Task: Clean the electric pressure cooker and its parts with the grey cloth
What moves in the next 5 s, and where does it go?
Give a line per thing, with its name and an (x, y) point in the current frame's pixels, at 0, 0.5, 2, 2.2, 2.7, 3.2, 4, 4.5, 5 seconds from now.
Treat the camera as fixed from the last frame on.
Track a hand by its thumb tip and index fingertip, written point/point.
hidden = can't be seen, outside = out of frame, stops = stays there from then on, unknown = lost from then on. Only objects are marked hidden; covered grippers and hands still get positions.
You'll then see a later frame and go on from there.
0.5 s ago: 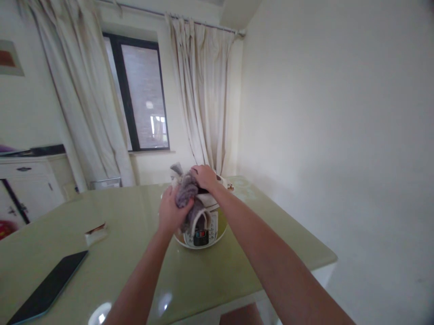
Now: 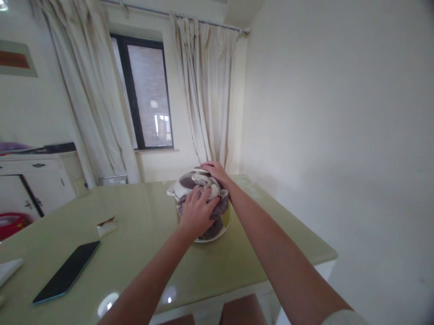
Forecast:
grey patterned cloth: (207, 200) (211, 231) (210, 198) (210, 205) (219, 223) (202, 189) (219, 171) (203, 170) (195, 172)
left hand: (213, 212)/(217, 201) (212, 236)/(214, 237) (214, 197)/(209, 188) (214, 216)/(218, 207) (230, 226)/(230, 225) unknown
right hand: (203, 167)/(198, 167) (197, 170)/(199, 169) (197, 163)/(199, 168) (195, 170)/(199, 170) (200, 169)/(199, 169) (187, 192)/(192, 165) (217, 167)/(213, 164) (195, 164)/(189, 163) (181, 165)/(178, 160)

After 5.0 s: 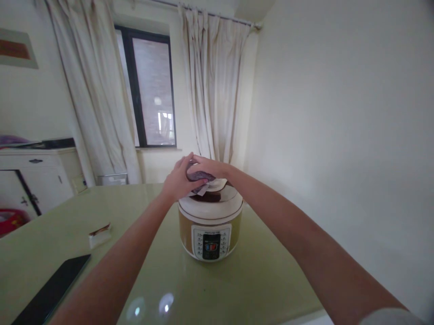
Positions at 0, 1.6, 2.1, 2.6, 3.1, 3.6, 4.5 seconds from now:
grey patterned cloth: (202, 179) (170, 220) (171, 218) (173, 227) (177, 246) (178, 194) (223, 202)
left hand: (203, 180)/(192, 153) (171, 210)/(168, 210) (173, 203)/(172, 203) (175, 217)/(170, 210) (176, 231)/(173, 231) (181, 185)/(175, 181) (230, 234)/(233, 224)
right hand: (187, 170)/(183, 164) (201, 173)/(201, 174) (201, 173)/(201, 175) (202, 173)/(203, 175) (201, 172)/(203, 173) (203, 169)/(203, 175) unknown

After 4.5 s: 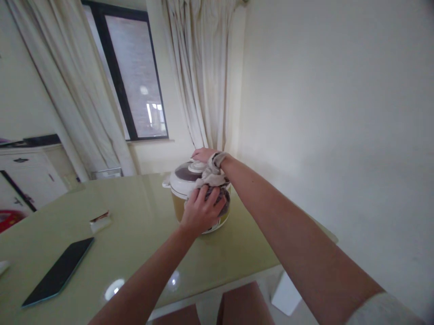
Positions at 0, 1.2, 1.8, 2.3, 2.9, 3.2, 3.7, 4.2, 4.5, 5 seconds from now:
grey patterned cloth: (212, 181) (217, 228) (168, 213) (178, 214) (193, 215) (203, 201) (185, 185) (207, 218) (211, 233) (197, 212)
left hand: (220, 207)/(222, 199) (217, 234)/(223, 238) (172, 205)/(168, 202) unknown

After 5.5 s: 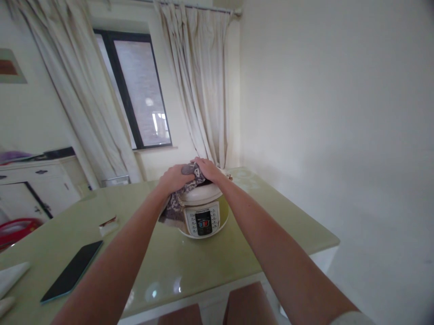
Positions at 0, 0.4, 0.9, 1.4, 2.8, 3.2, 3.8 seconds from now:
grey patterned cloth: (182, 190) (181, 190) (182, 189) (193, 191) (167, 186) (165, 188) (171, 209)
left hand: (194, 175)/(191, 172) (194, 176)/(191, 171) (194, 176)/(190, 171) (206, 195)/(203, 188) (172, 171)/(169, 172) (175, 173)/(174, 173) (171, 202)/(170, 201)
right hand: (195, 159)/(189, 163) (192, 160)/(188, 164) (192, 160)/(188, 164) (190, 163)/(188, 164) (188, 168)/(191, 162) (189, 168)/(192, 163) (191, 165)/(191, 163)

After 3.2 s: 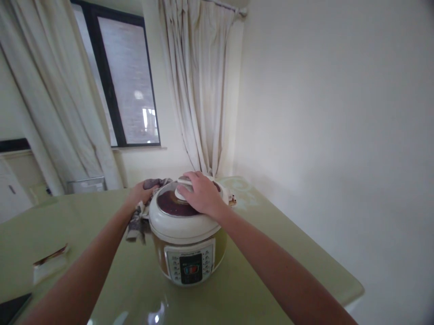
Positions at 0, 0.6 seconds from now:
grey patterned cloth: (142, 208) (145, 255)
left hand: (159, 186)/(157, 186) (146, 242)/(145, 240)

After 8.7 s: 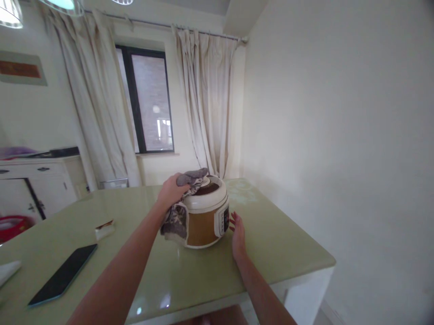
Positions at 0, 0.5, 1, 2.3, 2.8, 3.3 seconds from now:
grey patterned cloth: (180, 203) hidden hidden (188, 220) (213, 212) (168, 206)
right hand: (237, 216)/(232, 211) (215, 218)/(230, 205) (217, 220)/(230, 206) (221, 222)/(230, 208) unknown

